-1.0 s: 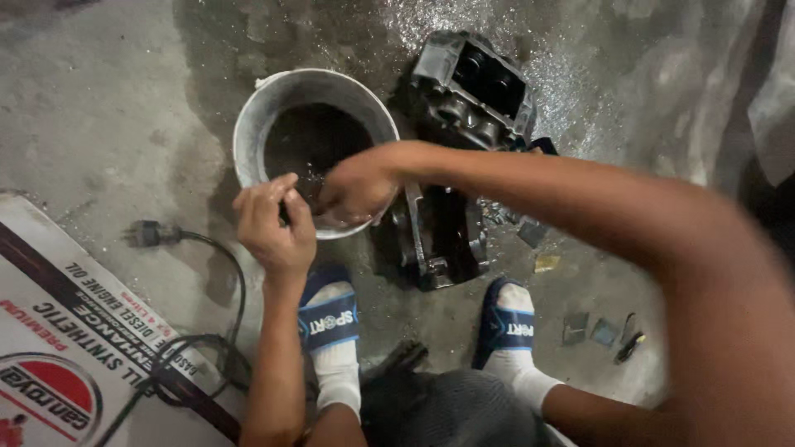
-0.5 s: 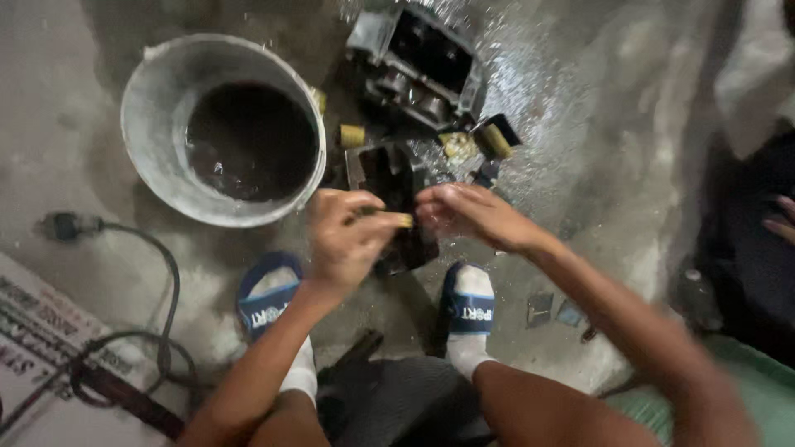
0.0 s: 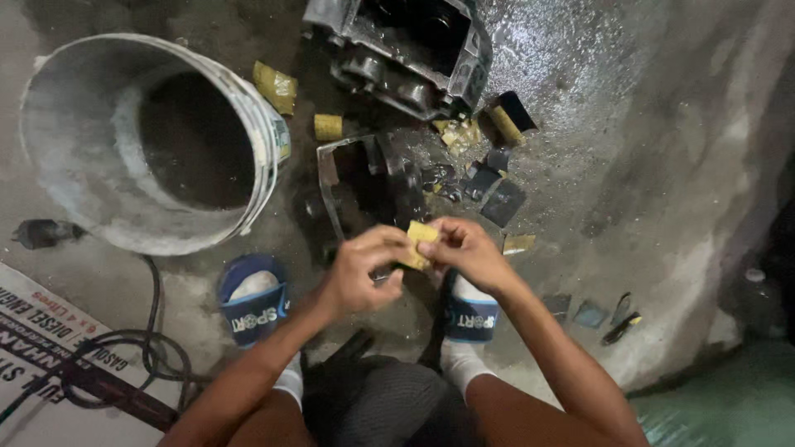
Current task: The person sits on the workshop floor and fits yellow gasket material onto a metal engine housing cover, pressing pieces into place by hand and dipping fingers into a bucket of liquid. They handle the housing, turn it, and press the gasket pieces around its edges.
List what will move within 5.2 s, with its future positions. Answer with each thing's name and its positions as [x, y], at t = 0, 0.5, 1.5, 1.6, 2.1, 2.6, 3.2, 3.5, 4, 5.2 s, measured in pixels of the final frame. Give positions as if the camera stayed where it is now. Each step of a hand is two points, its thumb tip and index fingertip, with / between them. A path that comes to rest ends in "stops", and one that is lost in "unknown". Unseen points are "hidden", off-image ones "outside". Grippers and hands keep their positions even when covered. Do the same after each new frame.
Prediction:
small folded yellow sheet piece: [420, 243] [408, 236] [405, 220] [411, 252] hidden hidden hidden [446, 208] [414, 246] [410, 238]
left hand: [402, 268]/[405, 254] [362, 222]/[360, 212] [344, 201]/[347, 182] [345, 200]/[348, 181] [349, 193]/[349, 173] [345, 191]/[347, 170] [342, 188]/[342, 167] [342, 189]/[341, 168] stops
right hand: [424, 250]/[423, 240] [406, 234]/[429, 236] [398, 216]/[425, 222] [399, 220]/[429, 226] [402, 212]/[430, 219] [401, 211]/[429, 219] [396, 201]/[422, 205] [448, 201]/[449, 192] [421, 246]/[423, 231] [409, 214]/[430, 221]

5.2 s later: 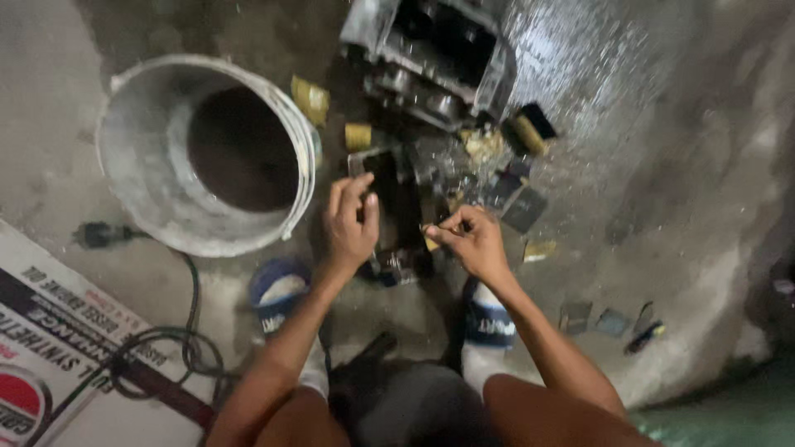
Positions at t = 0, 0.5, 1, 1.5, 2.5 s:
small folded yellow sheet piece: [431, 241] [443, 248] [455, 254] [422, 223] [425, 227]
right hand: [430, 218]/[451, 224] [431, 220]/[447, 225] [452, 239]/[463, 240] [430, 216]/[448, 220] [428, 217]/[444, 220]

